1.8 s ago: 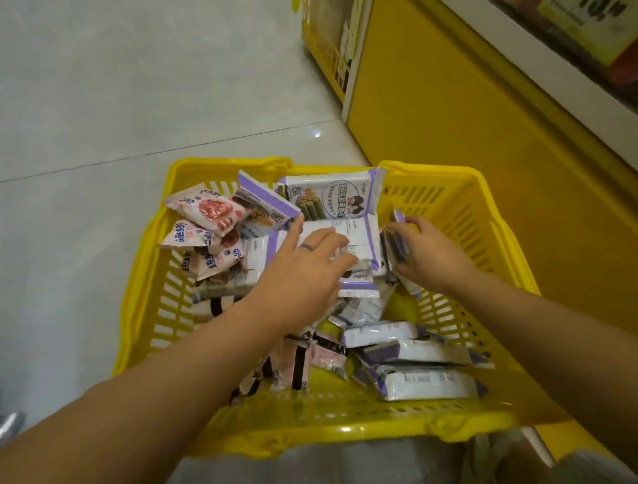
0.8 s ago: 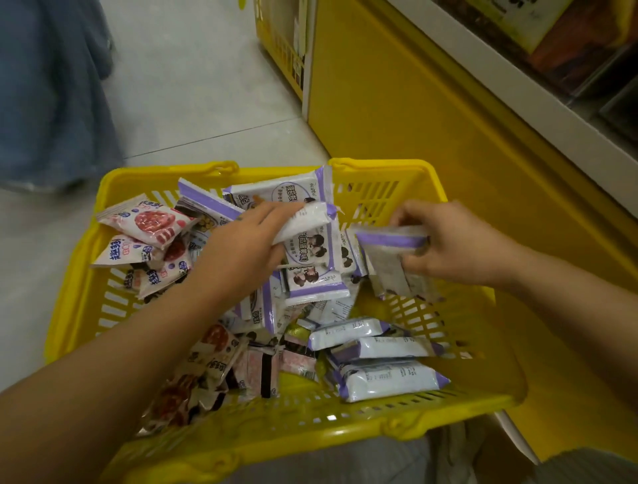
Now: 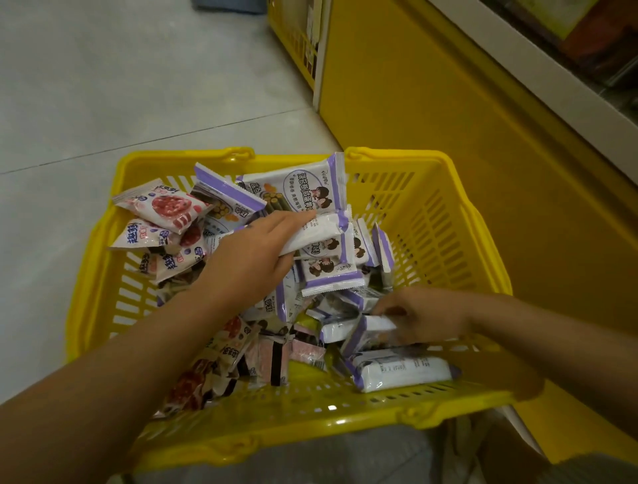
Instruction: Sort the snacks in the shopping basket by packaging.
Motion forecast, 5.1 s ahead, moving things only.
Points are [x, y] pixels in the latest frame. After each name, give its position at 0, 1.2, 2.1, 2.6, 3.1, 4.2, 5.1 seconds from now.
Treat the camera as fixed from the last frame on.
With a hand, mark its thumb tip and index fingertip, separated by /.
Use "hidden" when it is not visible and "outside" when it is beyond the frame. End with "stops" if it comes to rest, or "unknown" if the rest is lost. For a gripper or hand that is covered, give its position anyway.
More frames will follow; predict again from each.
white and purple seaweed roll packet: [371, 334] [377, 349] stops
white and purple seaweed roll packet: [312, 233] [308, 231] [306, 232] [310, 234] [411, 298] [368, 317] [384, 321]
white and purple seaweed roll packet: hidden [369, 301] [354, 299] [349, 313] [393, 330] [387, 287] [415, 262]
left hand: [292, 249]/[312, 206] [288, 250]/[309, 206] [286, 251]/[308, 207] [292, 253]/[315, 207] [390, 305]/[407, 273] [329, 330]/[342, 293] [368, 328]/[365, 301]
right hand: [383, 339]/[372, 324] [367, 306]/[366, 287] [367, 320]/[359, 295] [385, 374]/[366, 329] [431, 343]/[437, 338] [411, 288]/[412, 282] [434, 276]/[427, 254]

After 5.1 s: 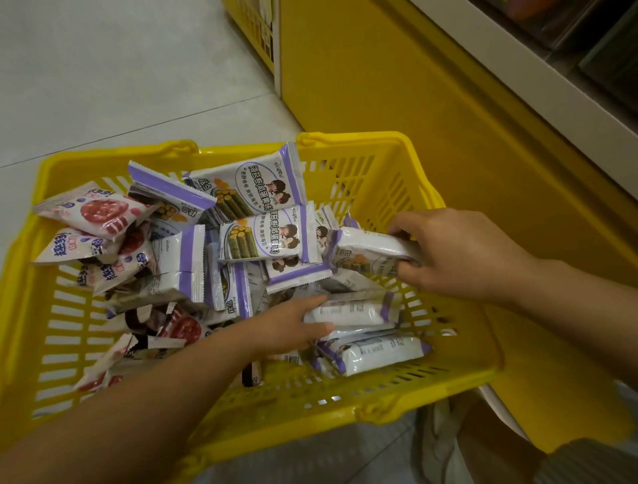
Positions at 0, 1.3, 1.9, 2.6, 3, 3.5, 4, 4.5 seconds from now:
white and purple seaweed roll packet: [379, 352] [363, 339] [361, 340] [347, 330] stops
white and purple seaweed roll packet: [352, 312] [345, 311] [353, 312] [350, 308] [336, 306] stops
white and purple seaweed roll packet: [371, 251] [346, 259] [362, 251] [350, 254] stops
white and purple seaweed roll packet: [247, 185] [247, 185] [247, 185] [247, 185] [247, 185] [276, 200] [268, 200] [268, 200]
white and purple seaweed roll packet: [267, 234] [267, 234] [267, 234] [267, 234] [279, 222] [340, 239] [384, 303] [395, 316]
white and purple seaweed roll packet: [294, 269] [294, 269] [294, 269] [294, 269] [296, 258] [396, 269] [438, 307] [446, 317]
left hand: [335, 321]/[333, 292] [339, 338]/[328, 296] [343, 342]/[333, 292] [323, 309]/[317, 298] [276, 244]/[283, 226] [265, 263]/[270, 212] [371, 311]/[376, 284] [387, 319]/[387, 288]
right hand: [391, 264]/[385, 241] [347, 265]/[368, 265] [357, 237]/[367, 196] [326, 243]/[327, 223] [282, 214]/[310, 222] [356, 233]/[360, 214] [384, 272]/[362, 215] [375, 291]/[358, 242]

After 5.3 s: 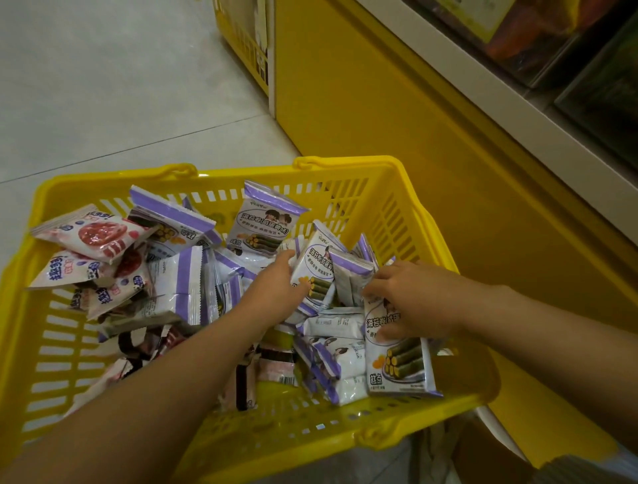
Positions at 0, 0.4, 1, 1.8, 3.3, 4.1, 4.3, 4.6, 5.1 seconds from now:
white and purple seaweed roll packet: [397, 344] [398, 344] [408, 374] hidden hidden hidden hidden hidden hidden
white and purple seaweed roll packet: [317, 267] [306, 262] [386, 333] [398, 364] [385, 363] [385, 365] [386, 365] [385, 364] [381, 360]
pink snack packet with black stripe: hidden hidden hidden hidden [326, 258] [334, 257] [334, 260] [323, 244] [268, 377]
left hand: [309, 279]/[292, 248] [298, 259]/[292, 246] [368, 328]/[381, 309] [319, 272]/[334, 251] [326, 290]/[338, 286] [321, 262]/[302, 246] [334, 268]/[327, 253] [329, 250]/[317, 227] [262, 390]/[272, 351]
right hand: [369, 337]/[356, 288] [369, 334]/[353, 269] [380, 293]/[362, 300] [337, 329]/[356, 300] [334, 325]/[328, 296] [335, 323]/[329, 295] [334, 323]/[329, 294] [334, 325]/[330, 297] [331, 327]/[330, 298]

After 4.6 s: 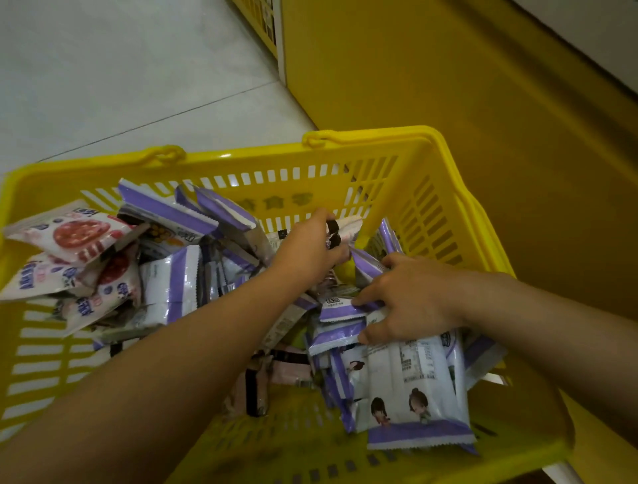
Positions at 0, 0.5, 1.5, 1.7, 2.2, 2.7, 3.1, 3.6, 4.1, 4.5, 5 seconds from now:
white and purple seaweed roll packet: [414, 384] [407, 381] [403, 381] [403, 381] [401, 377] [397, 374] [393, 372] [397, 384] [409, 363] [429, 229] [355, 230]
pink snack packet with black stripe: [339, 233] [274, 393] [270, 397] [270, 397] [270, 397] [270, 397] [270, 397] hidden hidden hidden hidden
pink and red cookie packet: hidden [321, 285] [326, 285] [325, 286] [340, 258] [311, 293] [266, 410] [286, 391] stops
left hand: [346, 240]/[332, 213] [267, 408]/[281, 360] [317, 274]/[331, 259] [311, 275]/[319, 264] [335, 259]/[345, 238] [312, 312]/[318, 274] [259, 400]/[279, 362] [343, 336]/[351, 286] [339, 329]/[353, 269] [337, 317]/[346, 262] [361, 338]/[354, 273]
right hand: [350, 334]/[347, 296] [347, 336]/[347, 297] [353, 328]/[345, 288] [353, 327]/[346, 290] [355, 327]/[348, 293] [354, 326]/[351, 295] [355, 326]/[352, 298] [361, 364]/[372, 296] [375, 347]/[394, 290] [410, 223]/[416, 151] [347, 233]/[357, 172]

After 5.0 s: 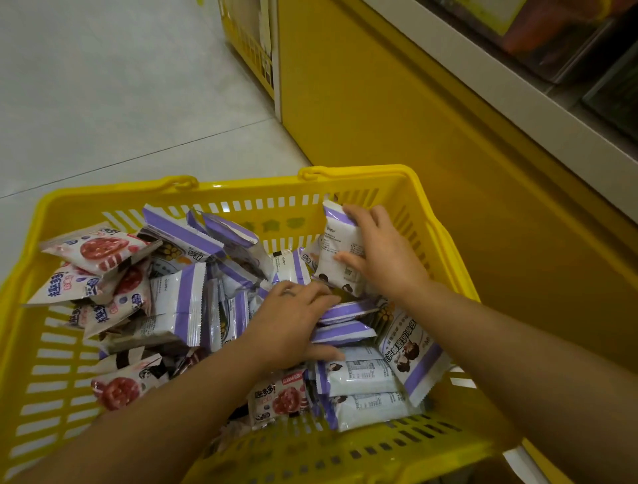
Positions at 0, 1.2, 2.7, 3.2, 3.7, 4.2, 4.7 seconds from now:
white and purple seaweed roll packet: [412, 351] [412, 351] [381, 314] [365, 318] [365, 330] [379, 336] [379, 336]
white and purple seaweed roll packet: [342, 250] [329, 262] [321, 254] stops
left hand: [348, 347]/[342, 289] [340, 266]/[317, 242] [330, 326]/[347, 275] [332, 320]/[340, 270] [344, 316]/[341, 265] [292, 283]/[305, 265] [146, 276]/[163, 240]
right hand: [335, 252]/[344, 200] [347, 265]/[334, 244] [382, 305]/[372, 303] [368, 304]/[362, 293] [379, 323]/[373, 323] [307, 279]/[301, 265] [185, 250]/[197, 215]

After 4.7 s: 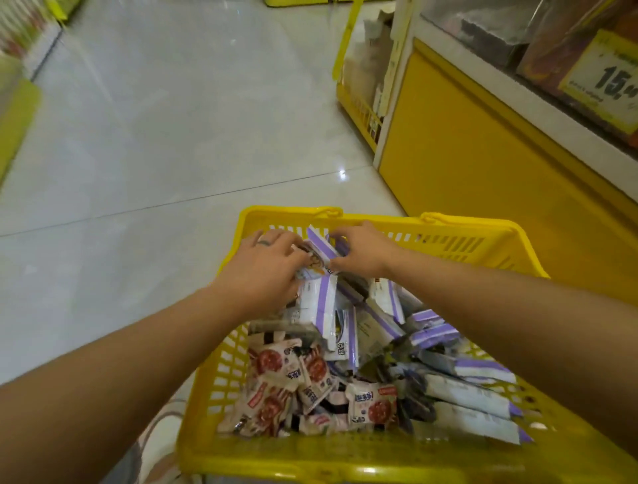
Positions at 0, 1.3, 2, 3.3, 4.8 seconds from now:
white and purple seaweed roll packet: hidden hidden [478, 266] [474, 270] [452, 288]
white and purple seaweed roll packet: [321, 250] [324, 251] [445, 256] [488, 318] [484, 291]
left hand: [303, 276]/[312, 252] [288, 287]/[295, 266] [430, 248]/[406, 177] [471, 313]/[461, 281] [289, 280]/[296, 269]
right hand: [323, 263]/[329, 238] [316, 253]/[322, 246] [455, 238]/[456, 234] [466, 351]/[457, 286] [289, 295]/[308, 294]

